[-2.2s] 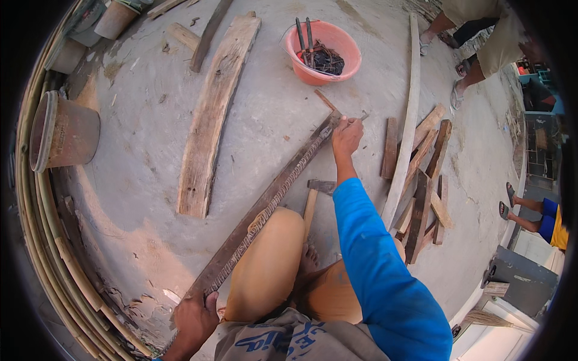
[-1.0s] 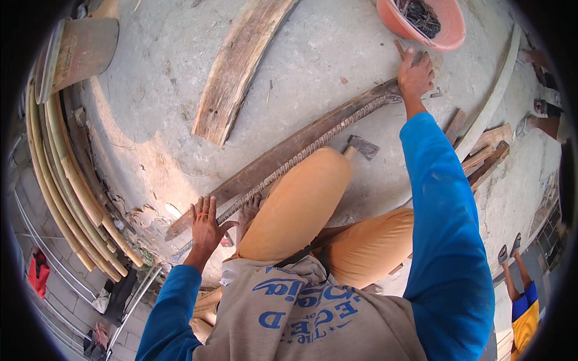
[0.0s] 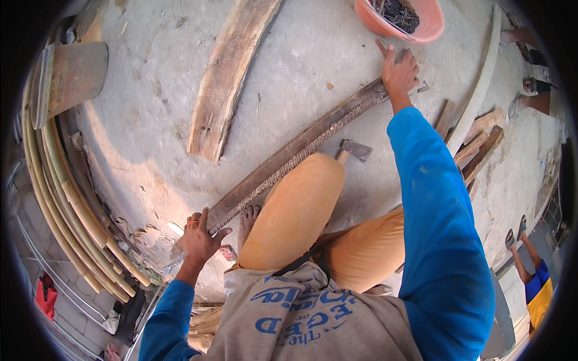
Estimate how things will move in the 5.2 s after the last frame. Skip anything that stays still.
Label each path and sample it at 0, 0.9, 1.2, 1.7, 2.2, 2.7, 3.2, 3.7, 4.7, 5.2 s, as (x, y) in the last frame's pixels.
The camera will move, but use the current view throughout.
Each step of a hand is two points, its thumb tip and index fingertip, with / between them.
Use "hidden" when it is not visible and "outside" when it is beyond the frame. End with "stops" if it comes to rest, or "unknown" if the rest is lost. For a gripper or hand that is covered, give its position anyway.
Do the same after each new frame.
ribbed steel crowbar: (280, 173) (280, 169) (265, 152) (262, 137) (265, 130) (264, 130) (227, 148) (222, 157) (257, 112) (257, 112)
long dark narrow wooden plank: (277, 162) (277, 162) (277, 162) (277, 162) (277, 162) (277, 162) (279, 149) (277, 147) (299, 140) (299, 140)
left hand: (228, 233)/(206, 212) (241, 216)/(211, 185) (235, 209)/(212, 188) (226, 196)/(219, 198) (225, 194)/(220, 193) (223, 190)/(225, 187) (191, 198)/(185, 203) (177, 210)/(169, 216) (235, 80)/(213, 61) (242, 80)/(218, 61)
right hand: (387, 49)/(409, 52) (394, 46)/(416, 50) (392, 49)/(414, 52) (383, 51)/(387, 49) (368, 53)/(367, 53) (393, 65)/(409, 77) (338, 94)/(363, 92) (340, 97)/(352, 95) (386, 76)/(391, 71) outside

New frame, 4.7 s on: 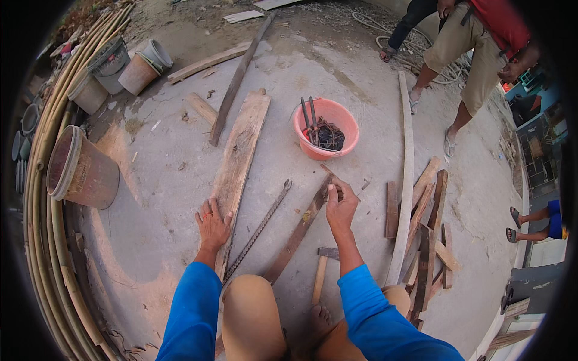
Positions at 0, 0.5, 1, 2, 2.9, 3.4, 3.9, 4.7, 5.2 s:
long-handled metal pincers: (310, 122) (318, 122) (357, 98) (335, 228) (345, 217) (342, 199) (346, 195) stops
right hand: (331, 188)/(333, 183) (314, 126)/(320, 118) (373, 75)/(362, 87) (356, 231)/(348, 230) (361, 230)/(359, 225) (355, 209)/(359, 210) (358, 198)/(360, 191) (375, 185)/(370, 183) (370, 191)/(368, 186)

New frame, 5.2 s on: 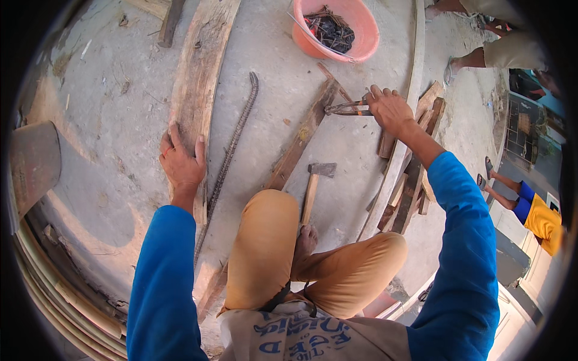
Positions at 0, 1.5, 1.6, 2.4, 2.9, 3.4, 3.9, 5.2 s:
ribbed steel crowbar: (222, 173) (222, 173) (222, 173) (222, 173) (222, 173) (222, 173) (222, 173) (223, 189)
long-handled metal pincers: (354, 108) (353, 111) (352, 111) (355, 97) (353, 105) (350, 94) (396, 67) (343, 188)
left hand: (199, 138)/(172, 123) (202, 136)/(174, 123) (202, 136)/(174, 122) (201, 136)/(173, 122) (201, 137)/(174, 123) (202, 138)/(174, 123) (200, 136)/(173, 122) (233, 196)/(221, 178)
right hand: (377, 107)/(374, 100) (370, 117)/(370, 107) (371, 116)/(371, 106) (373, 89)/(366, 86) (365, 106)/(370, 99) (367, 91)/(361, 88) (428, 81)/(417, 60) (322, 160)/(315, 144)

